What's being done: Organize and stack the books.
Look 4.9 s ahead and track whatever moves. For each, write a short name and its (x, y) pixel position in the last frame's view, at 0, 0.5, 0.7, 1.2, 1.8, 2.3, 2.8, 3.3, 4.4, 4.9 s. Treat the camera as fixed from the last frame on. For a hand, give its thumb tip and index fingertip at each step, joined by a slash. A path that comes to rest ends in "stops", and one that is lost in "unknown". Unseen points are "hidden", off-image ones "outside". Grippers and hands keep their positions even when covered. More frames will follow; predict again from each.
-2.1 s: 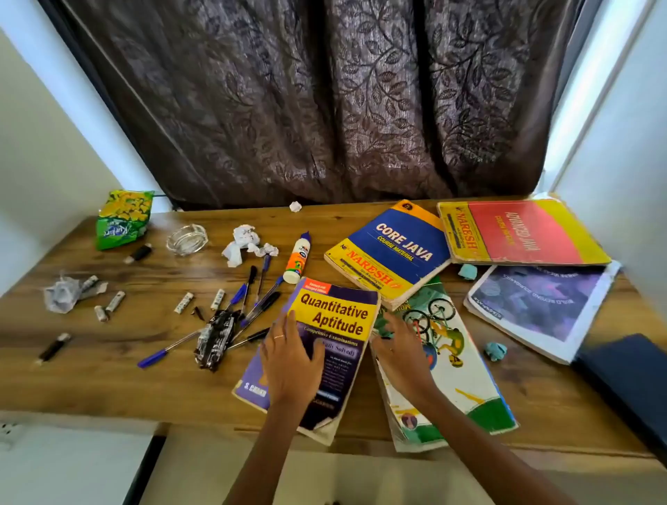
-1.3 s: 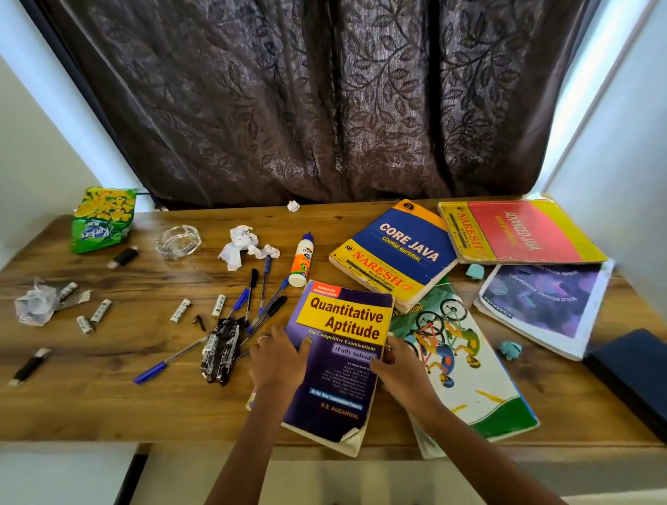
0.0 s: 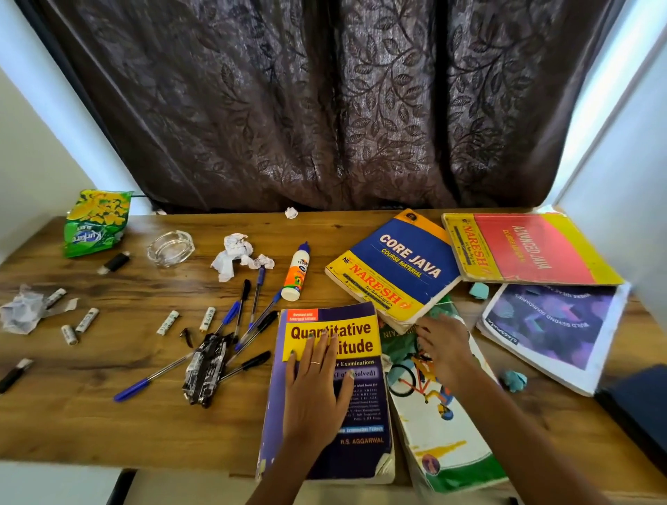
blue and yellow Core Java book: (398, 266) (399, 264) (399, 260) (401, 259) (335, 354) (334, 379) (334, 386) stops
red and yellow Advanced Java book: (526, 248) (526, 248) (526, 248) (526, 248) (526, 248) (526, 248) (526, 248) (534, 248) (476, 207) (319, 328)
left hand: (351, 370)/(334, 344) (352, 378)/(335, 344) (353, 375)/(336, 338) (349, 365)/(332, 329) (284, 351)/(287, 345) (322, 373)/(285, 335) (395, 356)/(366, 321) (396, 357)/(366, 318) (376, 344)/(363, 321) (250, 297)/(280, 300)
right hand: (416, 315)/(417, 312) (388, 297)/(395, 296) (394, 299)/(400, 294) (418, 292)/(417, 286) (392, 402)/(381, 383) (417, 409)/(433, 422) (485, 321)/(482, 321) (457, 276)/(477, 253) (519, 174)/(523, 161) (382, 277)/(348, 264)

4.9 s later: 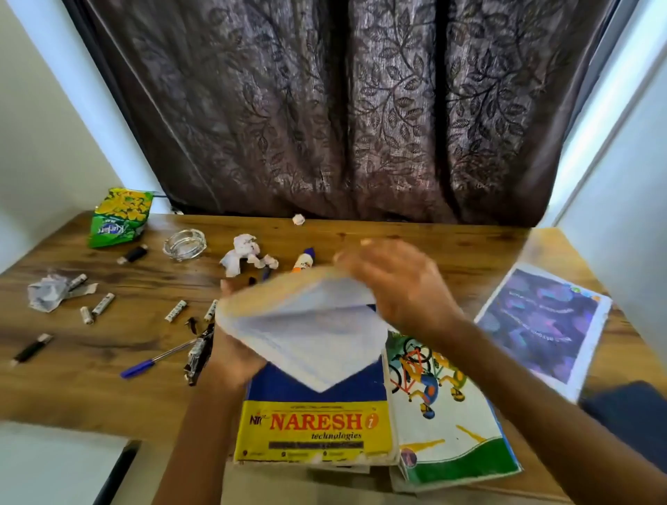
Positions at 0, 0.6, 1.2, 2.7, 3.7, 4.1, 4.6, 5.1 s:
red and yellow Advanced Java book: (307, 312) (340, 345) (333, 350) (322, 364) stops
green and white Mountain Biking notebook: (443, 401) (443, 401) (443, 401) (443, 401) (443, 401) (442, 381) (457, 376) (526, 329)
crumpled teal paper ball: (495, 386) (495, 386) (495, 386) (448, 309) (342, 246) stops
crumpled teal paper ball: (465, 305) (465, 305) (465, 305) hidden (411, 287) (377, 284) stops
left hand: (249, 281)/(278, 291) (300, 360)/(304, 362) (277, 370)/(288, 373) (387, 368)/(359, 338) (388, 368)/(365, 339) (403, 372)/(366, 336) (406, 373)/(370, 336) (417, 342)/(396, 317)
right hand: (365, 269)/(335, 254) (365, 381)/(371, 346) (382, 361)/(390, 342) (450, 312)/(445, 298) (416, 289)/(411, 278) (422, 312)/(432, 304) (438, 329)/(443, 320) (537, 288)/(535, 276)

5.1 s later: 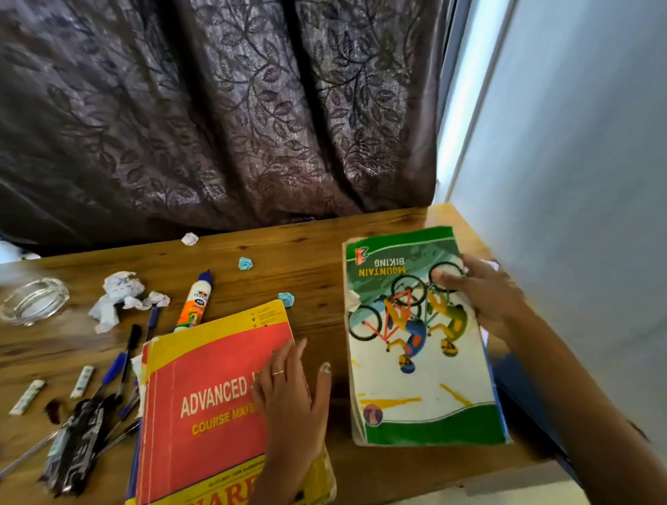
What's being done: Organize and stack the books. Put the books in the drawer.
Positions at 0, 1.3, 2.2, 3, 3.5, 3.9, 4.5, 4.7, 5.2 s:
green and white Mountain Biking notebook: (419, 338) (427, 384) hidden hidden hidden hidden hidden hidden hidden
purple patterned Classmate notebook: hidden (435, 278) (420, 354) (421, 374) stops
small dark blue hardcover book: (521, 396) (521, 396) (553, 389) (407, 333) stops
left hand: (326, 366)/(305, 338) (365, 349)/(360, 326) (386, 373)/(370, 325) (395, 364)/(365, 337) outside/(391, 467) outside/(378, 490) outside/(377, 495) outside outside
right hand: (433, 277)/(430, 264) (466, 275)/(465, 266) (508, 392)/(536, 321) (420, 326)/(434, 303) outside outside outside/(399, 485) outside outside

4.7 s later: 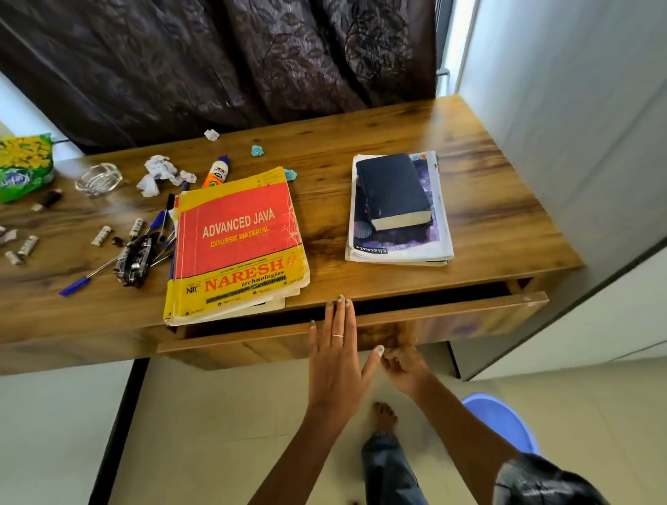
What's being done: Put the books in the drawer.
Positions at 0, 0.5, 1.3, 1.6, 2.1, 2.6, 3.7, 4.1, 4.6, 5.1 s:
blue and yellow Core Java book: hidden hidden hidden hidden hidden hidden hidden hidden (207, 466) (225, 484)
red and yellow Advanced Java book: (238, 242) (238, 242) (238, 242) (238, 242) (238, 242) (238, 242) (255, 288) (249, 293) (273, 456) (260, 497)
wooden desk drawer: (363, 331) (361, 400) (361, 504) outside (358, 433) stops
left hand: (378, 345)/(346, 305) (362, 376)/(354, 365) outside outside outside (330, 466)/(338, 459) (187, 341)/(207, 344) (228, 323)/(230, 319) (291, 455)/(284, 425) (253, 385)/(243, 384)
right hand: (387, 366)/(388, 347) (385, 375)/(374, 368) outside outside outside (311, 285)/(305, 287) (320, 319)/(318, 319) (306, 284)/(309, 289) (358, 453)/(359, 414) (367, 446)/(378, 427)

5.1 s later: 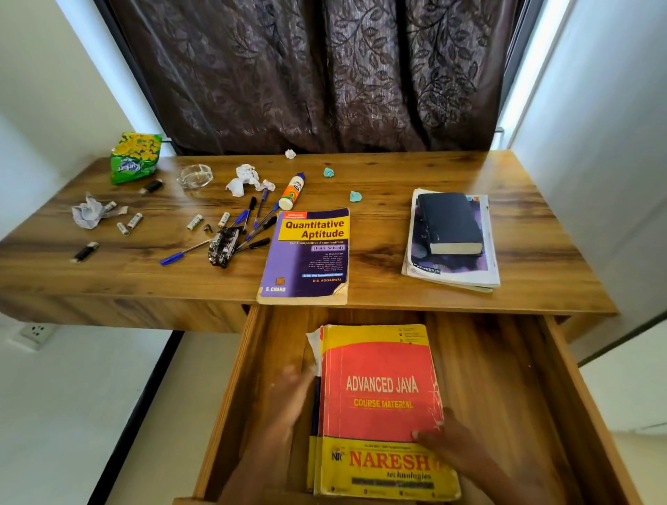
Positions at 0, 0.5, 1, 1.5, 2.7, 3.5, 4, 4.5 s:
purple Quantitative Aptitude book: (308, 254) (310, 257) (352, 357) (381, 394) (411, 398) (428, 426) (424, 434) (493, 431)
blue and yellow Core Java book: (314, 422) (315, 409) (315, 409) (315, 409) (394, 308) (357, 434) (356, 460) (419, 462)
red and yellow Advanced Java book: (382, 404) (389, 431) (389, 431) (389, 431) (414, 318) (447, 334) (436, 348) (515, 345)
left hand: (316, 363)/(301, 365) (305, 294)/(305, 304) (345, 430)/(350, 433) (346, 402)/(341, 423) (375, 411)/(348, 377) (399, 411)/(384, 390) (382, 424)/(372, 417) (450, 428)/(434, 409)
right hand: (408, 435)/(417, 422) (433, 406)/(443, 391) (392, 341)/(392, 343) (410, 403)/(413, 386) (449, 395)/(441, 356) (463, 393)/(459, 378) (450, 421)/(456, 413) (541, 420)/(546, 410)

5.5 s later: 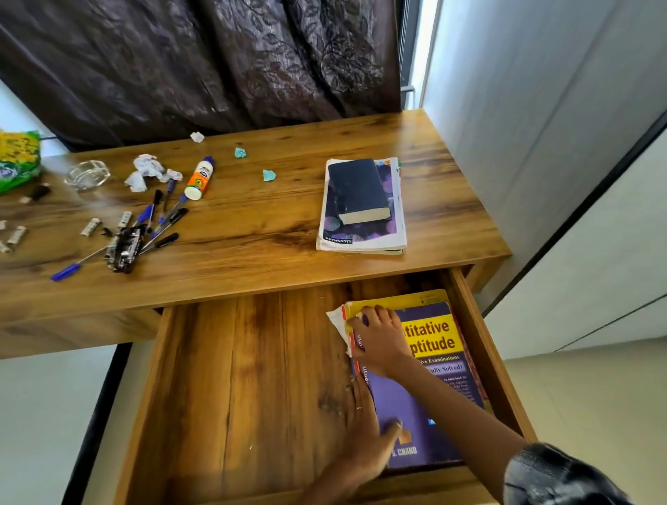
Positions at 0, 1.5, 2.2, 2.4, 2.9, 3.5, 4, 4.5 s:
purple Quantitative Aptitude book: (419, 380) (427, 367) stops
red and yellow Advanced Java book: (401, 301) (350, 319) stops
green and white Mountain Biking notebook: hidden hidden hidden hidden hidden (374, 206) (276, 255) (259, 272)
purple patterned Classmate notebook: (363, 223) (363, 223) (363, 223) (361, 206) (353, 231) (336, 263) (276, 313) (272, 335)
small dark blue hardcover book: (357, 191) (352, 184) (384, 198) (425, 208) (435, 218) stops
left hand: (406, 413)/(370, 369) (333, 229)/(313, 226) (333, 243)/(325, 239) (335, 245)/(324, 240) (325, 277)/(318, 269) (308, 305)/(299, 290) (258, 346)/(241, 329) (234, 336)/(227, 328)
right hand: (349, 345)/(352, 319) (331, 209)/(375, 185) (369, 237)/(413, 196) (402, 242)/(454, 211) (402, 272)/(414, 262) (355, 298)/(366, 282) (308, 337)/(315, 306) (304, 330)/(305, 310)

